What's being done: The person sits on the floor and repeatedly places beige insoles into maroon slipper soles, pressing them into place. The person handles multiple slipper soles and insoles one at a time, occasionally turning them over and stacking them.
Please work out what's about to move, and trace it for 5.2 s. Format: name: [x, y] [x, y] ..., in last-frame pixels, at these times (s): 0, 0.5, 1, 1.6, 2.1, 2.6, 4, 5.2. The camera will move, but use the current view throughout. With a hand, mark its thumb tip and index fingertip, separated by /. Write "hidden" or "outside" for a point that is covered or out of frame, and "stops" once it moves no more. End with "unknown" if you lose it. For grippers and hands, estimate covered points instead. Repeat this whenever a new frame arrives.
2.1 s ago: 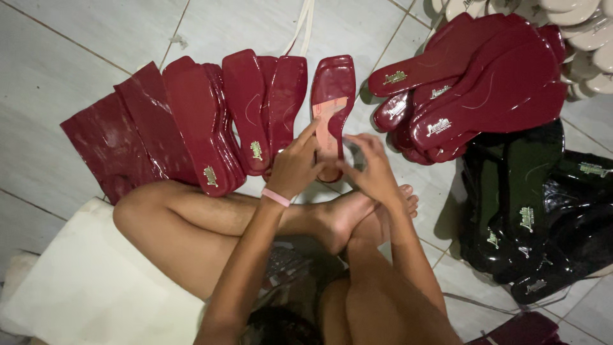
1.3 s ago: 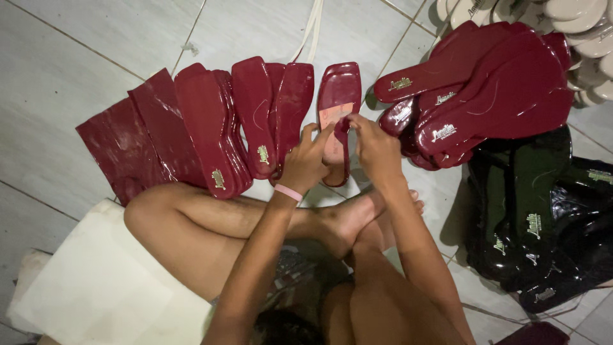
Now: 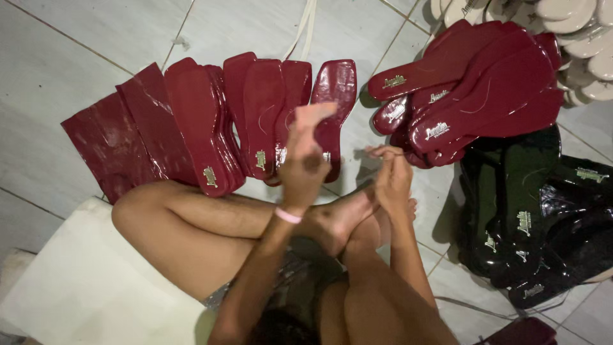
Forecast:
pink paper template: [306, 127] [325, 138] [322, 135] [322, 134] [322, 133] [323, 133] [262, 117] [328, 135]
thin marking pen: [377, 153] hidden hidden hidden [360, 135] [349, 118] [371, 145] hidden
glossy maroon insole: [331, 117] [331, 117] [331, 117] [331, 117] [331, 117] [331, 117] [269, 101] [254, 107]
left hand: [322, 159]/[307, 127] [315, 183]/[315, 144] [318, 185]/[313, 148] [316, 181]/[315, 145] [312, 170]/[315, 149] [310, 177]/[321, 131] [273, 148]/[262, 136] [324, 185]/[316, 141]
right hand: [387, 150]/[376, 151] [335, 181]/[338, 139] [333, 175]/[329, 137] [329, 175]/[329, 136] [361, 135]/[363, 126] [354, 120]/[351, 112] [383, 146]/[375, 142] [344, 178]/[340, 139]

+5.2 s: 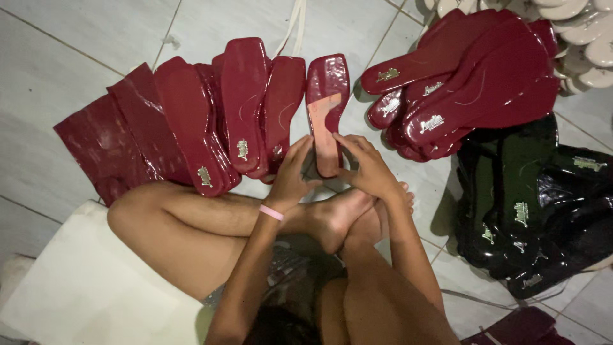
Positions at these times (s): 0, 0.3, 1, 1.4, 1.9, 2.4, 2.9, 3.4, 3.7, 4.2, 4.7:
pink paper template: [323, 131] [322, 131] [321, 130] [322, 128] [321, 130] [321, 123] [300, 116] [315, 117] [321, 128] stops
thin marking pen: hidden hidden hidden hidden [336, 113] [357, 131] [364, 139] [372, 140] hidden hidden hidden
glossy maroon insole: [327, 114] [327, 114] [327, 114] [327, 114] [327, 114] [326, 113] [313, 107] [249, 98] stops
left hand: [321, 182]/[310, 137] [322, 180]/[314, 140] [319, 168]/[317, 150] [313, 165]/[318, 121] [311, 165]/[319, 117] [342, 152]/[316, 117] [309, 140]/[293, 125] [309, 139]/[310, 140] [324, 162]/[303, 135] [322, 175]/[315, 141] [322, 175]/[318, 143]
right hand: [339, 174]/[334, 135] [334, 176]/[332, 134] [335, 167]/[349, 126] [358, 123]/[354, 118] [343, 124]/[335, 110] [369, 138]/[363, 131] [377, 142]/[370, 136] [379, 139]/[372, 139] [345, 156]/[346, 134] [336, 174]/[336, 133] [332, 174]/[335, 133]

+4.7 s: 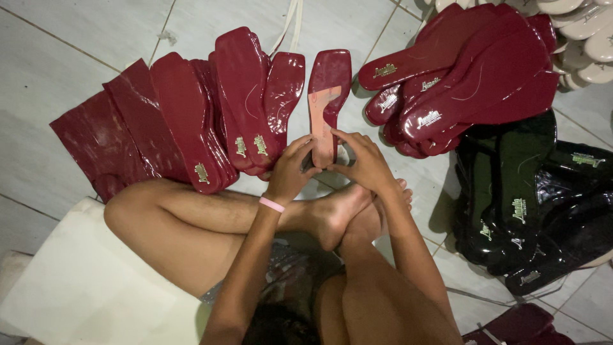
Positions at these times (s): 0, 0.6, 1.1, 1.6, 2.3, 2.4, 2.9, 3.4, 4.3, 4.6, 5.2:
pink paper template: [320, 123] [321, 124] [320, 119] [323, 120] [324, 113] [325, 111] [256, 101] [324, 125] [318, 126] [317, 126] [316, 121]
thin marking pen: hidden hidden [354, 131] [347, 106] [358, 129] [356, 131] [359, 136] hidden hidden hidden [350, 123]
glossy maroon insole: [327, 108] [327, 108] [327, 108] [327, 108] [328, 106] [330, 105] [263, 91] [268, 93] stops
left hand: [319, 172]/[315, 139] [319, 172]/[316, 139] [313, 155]/[315, 129] [315, 146]/[324, 104] [340, 141]/[317, 109] [337, 140]/[316, 112] [254, 124]/[239, 103] [320, 163]/[304, 130] [319, 174]/[312, 133] [320, 175]/[312, 133] [315, 157]/[313, 137]
right hand: [330, 170]/[332, 129] [332, 170]/[333, 130] [352, 134]/[349, 130] [355, 113]/[350, 102] [371, 133]/[364, 127] [370, 136]/[362, 130] [374, 138]/[366, 132] [344, 154]/[344, 131] [330, 166]/[328, 129] [331, 165]/[328, 129] [348, 131]/[346, 122]

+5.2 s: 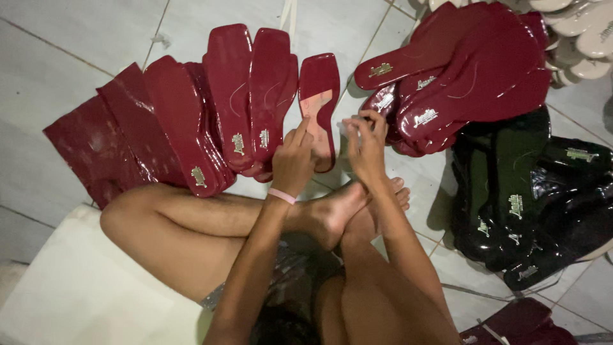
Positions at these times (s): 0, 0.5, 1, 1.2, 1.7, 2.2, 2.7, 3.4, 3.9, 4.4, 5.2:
pink paper template: [314, 121] [319, 123] [320, 122] [313, 114] [258, 129] [285, 127] [294, 109] [328, 4] [235, 56] [202, 130] [307, 133]
thin marking pen: [349, 123] [343, 108] [347, 120] [349, 125] hidden hidden hidden hidden hidden hidden hidden
glossy maroon insole: [319, 111] [319, 111] [319, 111] [316, 110] [280, 113] hidden hidden hidden hidden hidden hidden
loose pile of maroon insoles: [252, 103] [252, 103] [252, 103] [252, 103] [252, 103] [312, 116] [326, 92] [352, 21] [335, 22] stops
stack of maroon insoles: [187, 125] [187, 125] [187, 125] [187, 125] [187, 125] [187, 125] [187, 125] [187, 125] [187, 125] [175, 128] [278, 121]
left hand: [313, 156]/[312, 137] [310, 143]/[317, 109] [311, 155]/[317, 112] [334, 149]/[312, 111] [279, 153]/[277, 108] [306, 151]/[267, 116] [310, 145]/[285, 112] [337, 46]/[320, 20] [251, 84]/[257, 85] [201, 143]/[167, 127] [300, 151]/[255, 134]
right hand: [346, 131]/[345, 122] [348, 113]/[343, 104] [350, 138]/[343, 129] [366, 135]/[358, 128] [374, 149]/[365, 149] [323, 140]/[325, 135] [304, 94]/[308, 85] [322, 138]/[328, 125] [306, 169]/[309, 158] [305, 172]/[301, 159] [303, 148]/[304, 137]

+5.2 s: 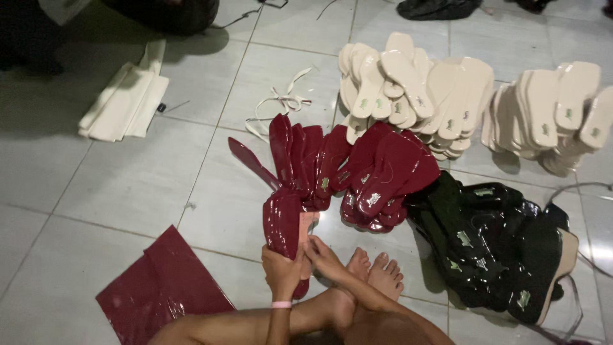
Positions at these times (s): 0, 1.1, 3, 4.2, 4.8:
pink paper template: [306, 235] [324, 227] [330, 218] [255, 261] [266, 256]
stack of maroon insoles: [283, 230] [263, 250] [273, 242] stops
left hand: [303, 248]/[268, 246] [181, 294]/[191, 271] [279, 244]/[263, 237] [268, 300]/[245, 271] [279, 296]/[261, 266]
right hand: [306, 245]/[304, 239] [288, 272]/[282, 229] [325, 246]/[332, 224] [277, 281]/[268, 261] [286, 283]/[271, 250]

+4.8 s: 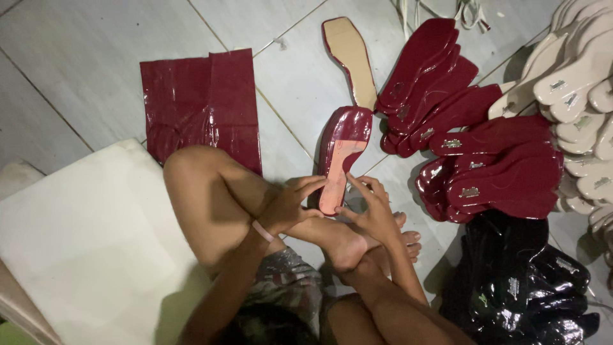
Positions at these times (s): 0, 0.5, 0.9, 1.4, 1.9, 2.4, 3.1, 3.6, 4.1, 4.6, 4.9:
pink paper template: [336, 174] [334, 175] [335, 176] [336, 175] [339, 168] [342, 158] [328, 153] [285, 132] [344, 172] [337, 171] [338, 171]
thin marking pen: hidden hidden hidden hidden [375, 156] [378, 171] [382, 191] [394, 194] [365, 187] hidden hidden
glossy maroon insole: [344, 157] [344, 157] [344, 157] [344, 157] [344, 157] [344, 157] [331, 143] [285, 126] [289, 128] stops
left hand: [320, 217]/[326, 180] [320, 218]/[327, 182] [321, 218]/[328, 183] [327, 201]/[326, 182] [334, 196]/[343, 150] [337, 205]/[343, 151] [338, 180]/[324, 154] [297, 154]/[279, 130] [334, 210]/[328, 167] [320, 215]/[326, 179] [320, 215]/[328, 181]
right hand: [337, 212]/[347, 174] [336, 216]/[343, 177] [335, 215]/[344, 177] [356, 192]/[372, 169] [383, 166]/[380, 154] [346, 194]/[346, 176] [406, 197]/[397, 191] [419, 202]/[408, 197] [350, 213]/[360, 181] [341, 209]/[348, 173] [340, 211]/[348, 173]

